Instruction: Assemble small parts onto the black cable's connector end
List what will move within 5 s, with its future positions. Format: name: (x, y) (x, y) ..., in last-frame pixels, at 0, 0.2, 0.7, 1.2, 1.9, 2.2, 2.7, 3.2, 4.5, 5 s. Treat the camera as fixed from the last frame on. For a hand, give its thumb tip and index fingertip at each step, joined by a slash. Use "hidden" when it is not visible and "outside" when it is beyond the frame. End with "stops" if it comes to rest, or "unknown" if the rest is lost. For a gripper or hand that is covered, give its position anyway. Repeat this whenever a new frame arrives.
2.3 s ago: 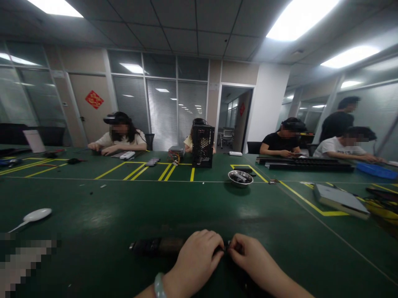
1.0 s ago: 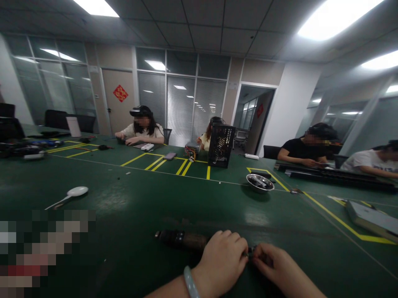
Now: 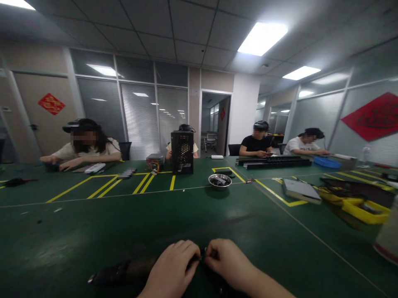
left hand: (193, 262)/(199, 260) (198, 262)/(201, 261) (200, 262)/(202, 262) (200, 261)/(202, 262) (200, 261)/(202, 260) (201, 262)/(202, 261) (196, 262)/(199, 258) stops

